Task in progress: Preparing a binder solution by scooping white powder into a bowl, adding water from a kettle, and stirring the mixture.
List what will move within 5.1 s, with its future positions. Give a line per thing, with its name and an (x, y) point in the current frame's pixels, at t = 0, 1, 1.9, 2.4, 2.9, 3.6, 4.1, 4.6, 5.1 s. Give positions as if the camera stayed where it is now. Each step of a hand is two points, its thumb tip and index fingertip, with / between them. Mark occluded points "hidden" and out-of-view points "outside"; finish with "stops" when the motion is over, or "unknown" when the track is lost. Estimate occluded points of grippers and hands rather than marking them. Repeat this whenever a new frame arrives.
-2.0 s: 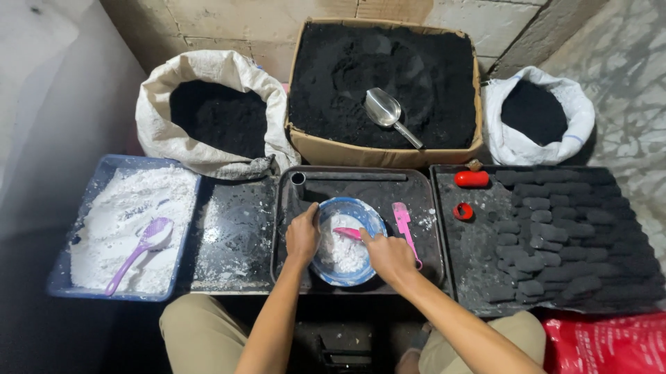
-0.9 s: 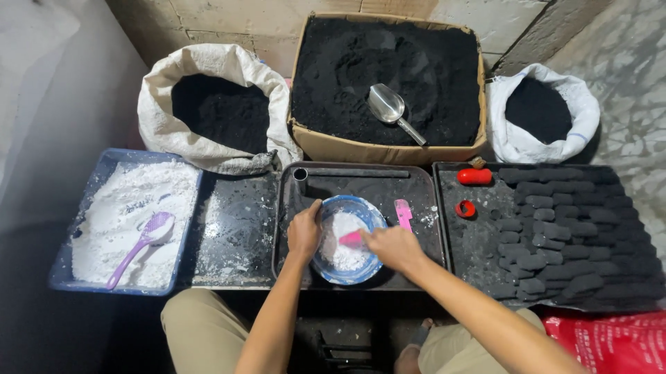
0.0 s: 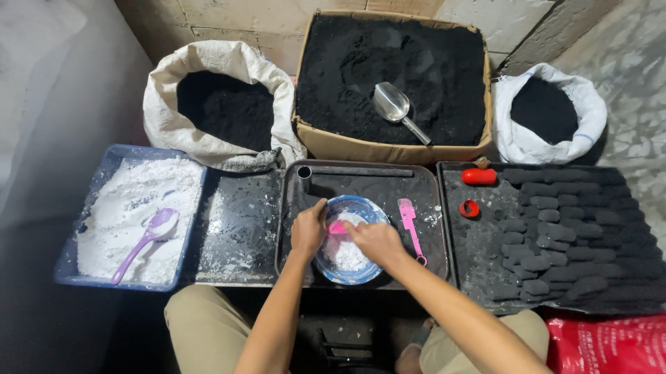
pink plastic spoon: (343, 229) (375, 227) (350, 252) (361, 226) (356, 262) (361, 236) (367, 264) (361, 243) (371, 220)
right hand: (359, 232)/(345, 225) (391, 240)/(386, 234) (359, 262)/(363, 266) (375, 233)/(366, 226) (370, 262)/(355, 254) (377, 239)/(365, 235) (390, 269)/(370, 260) (378, 258)/(366, 244) (384, 225)/(377, 218)

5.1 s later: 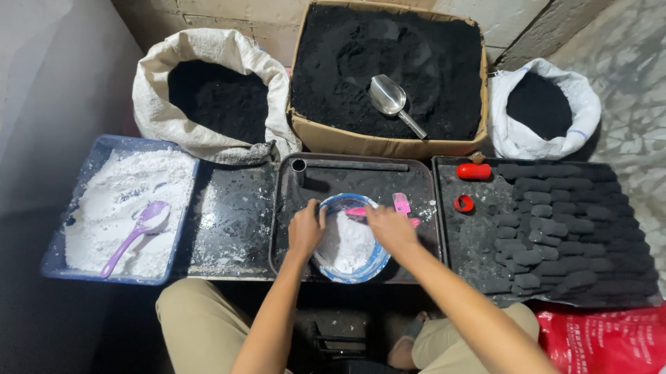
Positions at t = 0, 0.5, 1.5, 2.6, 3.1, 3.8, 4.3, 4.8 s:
blue mixing bowl: (351, 238) (348, 235) (348, 236) (349, 229) stops
pink plastic spoon: (364, 213) (350, 226) (356, 231) (354, 224) (346, 229) (341, 248) (349, 243) (356, 219)
left hand: (323, 209)/(320, 207) (322, 207)/(316, 208) (330, 201)/(325, 203) (327, 197)/(322, 203) stops
right hand: (378, 218)/(371, 211) (366, 228)/(356, 220) (375, 236)/(364, 228) (369, 225)/(360, 220) (364, 236)/(347, 225) (362, 260)/(346, 247) (373, 249)/(356, 237) (379, 230)/(361, 216)

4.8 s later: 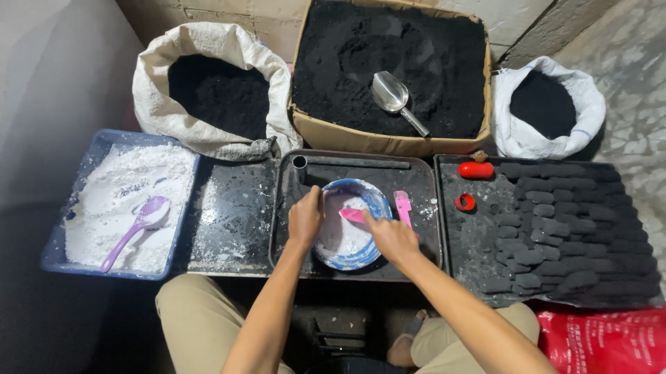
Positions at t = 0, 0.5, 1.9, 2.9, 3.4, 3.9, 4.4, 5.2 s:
pink plastic spoon: (359, 217) (362, 238) (362, 204) (373, 230) (342, 207) (354, 232) (339, 226) (371, 234)
right hand: (382, 228)/(364, 215) (385, 247)/(367, 235) (380, 209)/(369, 201) (387, 237)/(375, 232) (357, 213)/(347, 206) (369, 223)/(357, 224) (353, 229)/(340, 224) (381, 234)/(368, 230)

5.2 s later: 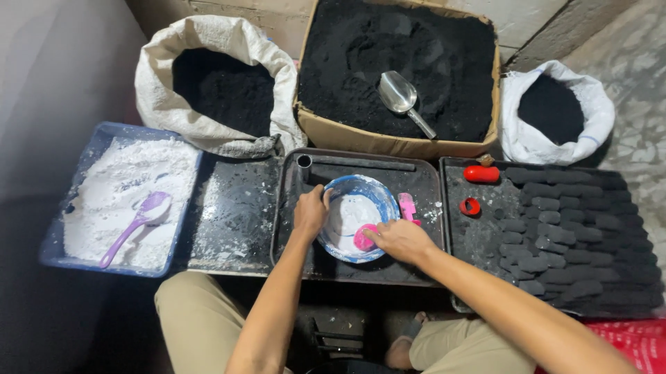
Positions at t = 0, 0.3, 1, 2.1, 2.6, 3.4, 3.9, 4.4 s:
pink plastic spoon: (373, 236) (374, 228) (374, 230) (350, 235) (362, 233) (354, 239) (360, 226) (370, 212)
right hand: (382, 237)/(370, 232) (387, 222)/(378, 222) (387, 241)/(387, 240) (357, 245)/(353, 240) (383, 243)/(366, 229) (372, 239)/(358, 233) (375, 238)/(364, 223) (390, 220)/(373, 208)

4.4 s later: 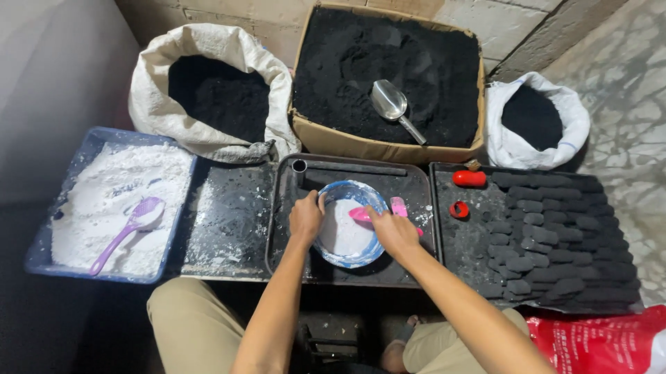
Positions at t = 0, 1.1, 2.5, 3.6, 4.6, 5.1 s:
pink plastic spoon: (365, 215) (359, 241) (353, 252) (360, 216) (367, 241) (361, 242)
right hand: (384, 222)/(368, 211) (372, 249)/(359, 238) (366, 250)/(351, 247) (373, 223)/(368, 217) (373, 259)/(377, 256) (371, 254)/(369, 258)

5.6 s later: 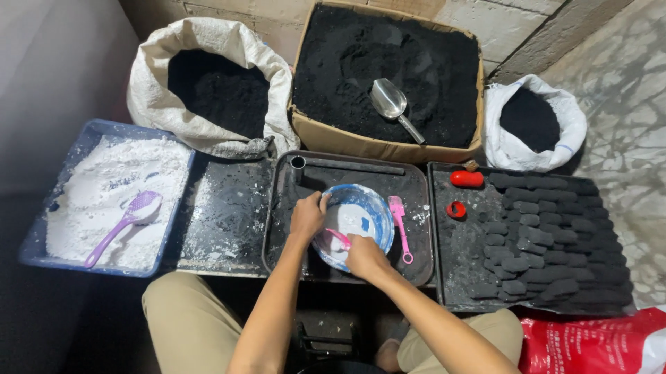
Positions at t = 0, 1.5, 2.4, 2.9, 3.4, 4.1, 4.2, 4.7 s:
pink plastic spoon: (342, 239) (343, 213) (347, 252) (365, 224) (356, 216) (366, 234) (366, 236) (360, 210)
right hand: (349, 260)/(345, 245) (357, 222)/(345, 210) (365, 252)/(349, 243) (380, 220)/(367, 217) (372, 221)/(359, 209) (380, 243)/(374, 232) (382, 245)/(377, 235) (376, 211)/(376, 207)

